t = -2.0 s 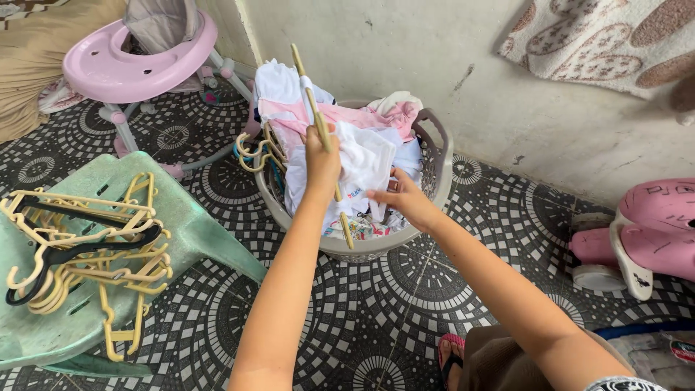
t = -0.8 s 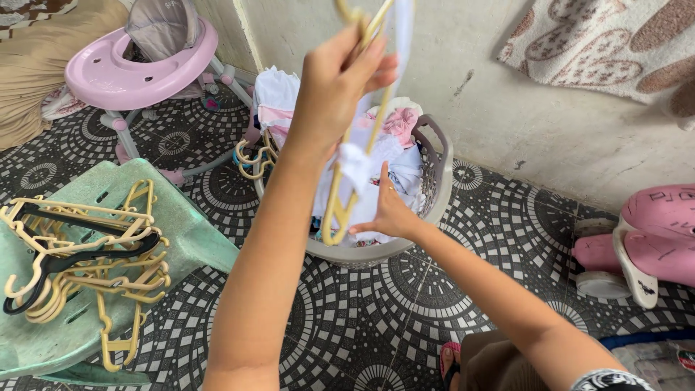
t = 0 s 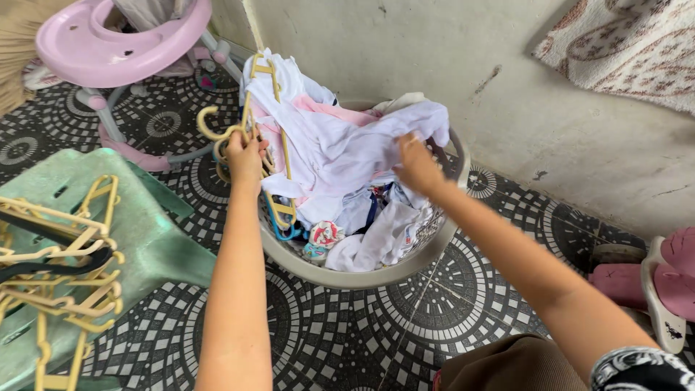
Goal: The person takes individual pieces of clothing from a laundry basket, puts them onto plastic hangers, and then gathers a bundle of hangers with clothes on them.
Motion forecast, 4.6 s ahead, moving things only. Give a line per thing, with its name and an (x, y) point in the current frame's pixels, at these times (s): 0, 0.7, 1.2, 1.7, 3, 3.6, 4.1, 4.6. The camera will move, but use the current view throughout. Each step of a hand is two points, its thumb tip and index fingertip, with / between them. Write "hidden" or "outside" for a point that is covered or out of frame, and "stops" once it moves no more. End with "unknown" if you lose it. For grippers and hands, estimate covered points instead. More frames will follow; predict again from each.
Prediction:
white tank top: (347, 147) (357, 165) stops
yellow plastic hanger: (258, 136) (259, 118) stops
purple and white shorts: hidden hidden hidden hidden (364, 175) (331, 181) (365, 167) (332, 158)
colorful printed cloth: (324, 239) (372, 242) (400, 183) (413, 180) hidden hidden hidden hidden
small white garment: (380, 239) (398, 244) (439, 158) (447, 166) hidden hidden hidden hidden
left hand: (255, 134)/(253, 126) (337, 256)/(336, 241) (355, 245)/(357, 242) (369, 251)/(363, 243) (357, 130)/(329, 93) (190, 91)/(193, 65) (271, 123)/(249, 55) (168, 44)/(164, 24)
right hand: (395, 170)/(399, 140) (404, 232)/(398, 231) (444, 167)/(440, 153) (452, 166)/(448, 153) (387, 152)/(388, 136) (425, 154)/(415, 138) (468, 35)/outside (460, 113)/(456, 101)

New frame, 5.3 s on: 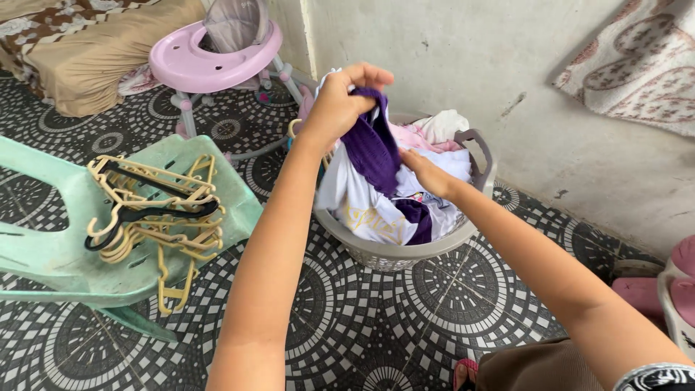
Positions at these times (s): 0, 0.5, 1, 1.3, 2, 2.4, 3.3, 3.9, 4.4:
purple and white shorts: (371, 179) (363, 190) (356, 207) (367, 213) (365, 216) (364, 217) (400, 182) (399, 179) (407, 165)
beige plastic hanger: (141, 190) (141, 190) (141, 190) (154, 178) (159, 177) (157, 186) (262, 115) (385, 131) (409, 102)
left hand: (371, 104)/(384, 85) (335, 104)/(333, 90) (311, 170)/(302, 160) (184, 184)/(179, 178) (174, 189)/(148, 196) (171, 189)/(141, 195) (252, 146)/(267, 110) (386, 132)/(387, 133) (427, 96)/(422, 102)
right hand: (403, 160)/(392, 157) (374, 200)/(378, 197) (388, 196)/(388, 193) (386, 213)/(387, 206) (395, 209)/(403, 199) (407, 199)/(401, 182) (435, 136)/(382, 95) (500, 103)/(474, 88) (482, 90)/(491, 71)

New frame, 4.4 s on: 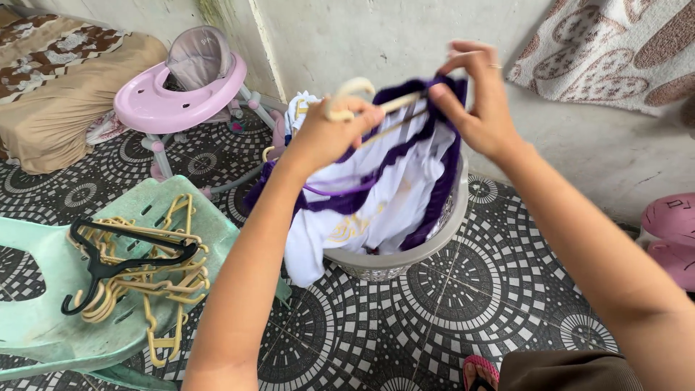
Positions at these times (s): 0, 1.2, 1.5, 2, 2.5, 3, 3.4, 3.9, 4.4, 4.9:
purple and white shorts: (375, 185) (398, 96) (371, 160) (380, 156) (386, 146) stops
beige plastic hanger: (364, 125) (310, 90) (298, 163) (324, 169) stops
colorful printed cloth: (385, 218) (385, 218) (385, 218) (402, 227) (416, 234) (414, 229) (406, 235) (387, 212) (394, 195) (398, 192)
small white garment: hidden (414, 232) (414, 232) hidden hidden hidden (396, 259) (384, 208) (405, 189) (400, 191)
left hand: (379, 118)/(377, 124) (304, 70)/(309, 72) (296, 154)/(296, 147) (368, 214)/(371, 210) (393, 278)/(378, 272) (401, 261)/(389, 264) (388, 233)/(391, 242) (362, 205)/(370, 205) (374, 277)/(364, 270) (405, 284)/(389, 275)
right hand: (431, 105)/(436, 86) (462, 105)/(466, 93) (412, 183)/(408, 154) (405, 251)/(393, 237) (414, 234)/(407, 225) (409, 233)/(404, 223) (402, 222)/(395, 216) (399, 201)/(391, 203) (414, 193)/(409, 167) (414, 196)/(401, 171)

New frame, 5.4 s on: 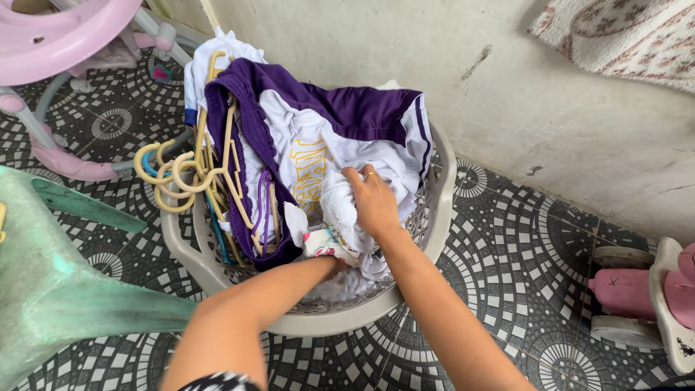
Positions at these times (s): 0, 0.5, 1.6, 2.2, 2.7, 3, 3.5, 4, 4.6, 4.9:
cream shirt with purple trim: hidden (298, 268) (326, 234) (183, 183) (296, 186) (304, 271) (239, 285) outside (290, 215) (222, 261)
colorful printed cloth: (326, 244) (310, 227) hidden hidden hidden hidden hidden (356, 263) stops
left hand: (347, 287)/(333, 283) (281, 272)/(277, 280) (251, 215)/(257, 212) outside (249, 277)/(249, 191) (262, 217)/(264, 175) (192, 103)/(164, 61) unknown
right hand: (362, 197)/(345, 173) (358, 204)/(344, 175) (379, 188)/(376, 196) outside outside (286, 225)/(320, 210) (269, 198)/(246, 166) outside (309, 148)/(269, 109) (191, 189)/(118, 166)

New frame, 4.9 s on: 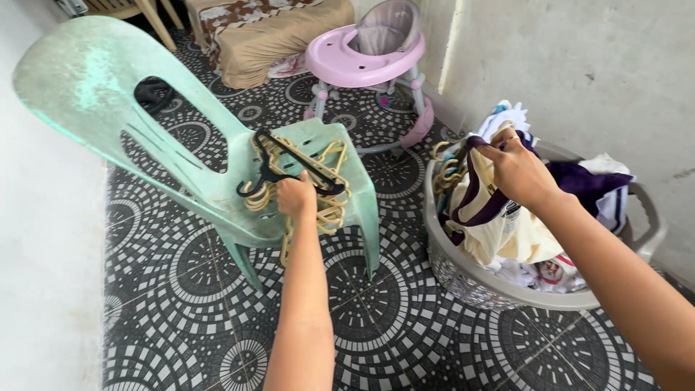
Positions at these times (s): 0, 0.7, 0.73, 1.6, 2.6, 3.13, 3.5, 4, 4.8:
cream shirt with purple trim: (500, 212) (501, 203) (496, 201) (543, 184) (530, 203) (530, 188) (578, 170) (639, 133) (558, 224)
black plastic hanger: (285, 174) (311, 160) (318, 165) (539, 159) (595, 129) (578, 98) outside (639, 56) (525, 199)
left hand: (305, 172)/(287, 188) (339, 172)/(317, 169) (344, 169)/(320, 163) (555, 139)/(553, 152) (586, 130)/(571, 137) (565, 95)/(554, 107) (685, 47)/(684, 26) outside (496, 214)/(491, 195)
right hand: (503, 168)/(474, 146) (522, 155)/(481, 129) (526, 156)/(485, 131) (590, 157)/(570, 137) (645, 186)/(668, 159) (652, 178)/(674, 153) (488, 263)/(552, 212) (685, 137)/(672, 125) (516, 187)/(523, 195)

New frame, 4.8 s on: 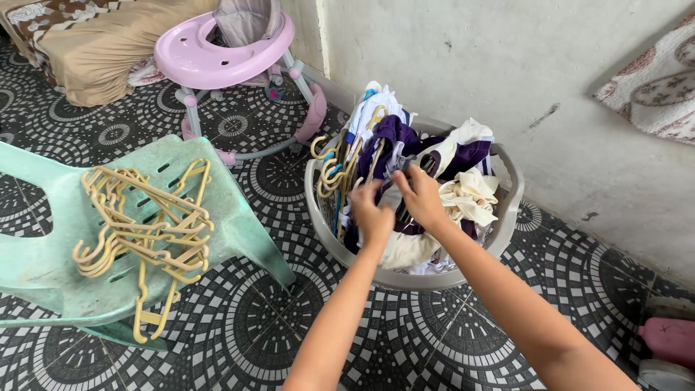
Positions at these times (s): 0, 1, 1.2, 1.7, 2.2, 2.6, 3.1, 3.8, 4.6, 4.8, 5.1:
purple and white shorts: (396, 147) (404, 145) (420, 144) (417, 151) (404, 181) (398, 193) (392, 190) (451, 118) outside outside outside
beige plastic hanger: (364, 172) (365, 177) (382, 162) (392, 173) (403, 161) (393, 191) (383, 194) (440, 120) outside outside outside
cream shirt with purple trim: (440, 201) (437, 204) (439, 202) (436, 205) (445, 198) (442, 205) (441, 204) (493, 136) outside outside outside
black plastic hanger: (404, 185) (409, 184) (409, 175) (411, 181) (418, 156) (420, 175) (412, 178) (476, 70) outside outside outside
blue clip hanger with clothes: (342, 179) (355, 150) (372, 139) (382, 146) (391, 135) (379, 172) (373, 173) (423, 110) outside outside outside
white shirt on yellow hanger: (350, 128) (350, 128) (350, 128) (350, 128) (350, 128) (364, 127) (370, 123) outside hidden hidden hidden
left hand: (387, 200)/(379, 182) (352, 176)/(334, 173) (372, 169)/(357, 165) (380, 182)/(377, 176) (394, 146)/(391, 145) (345, 157)/(350, 146) (350, 151)/(352, 144) (374, 25)/(377, 22) outside outside outside
right hand: (393, 174)/(403, 179) (380, 187)/(379, 182) (379, 173)/(378, 171) (382, 170)/(384, 184) (410, 137)/(400, 147) (398, 172)/(404, 172) (394, 177)/(394, 178) (439, 63)/(440, 63) outside outside outside

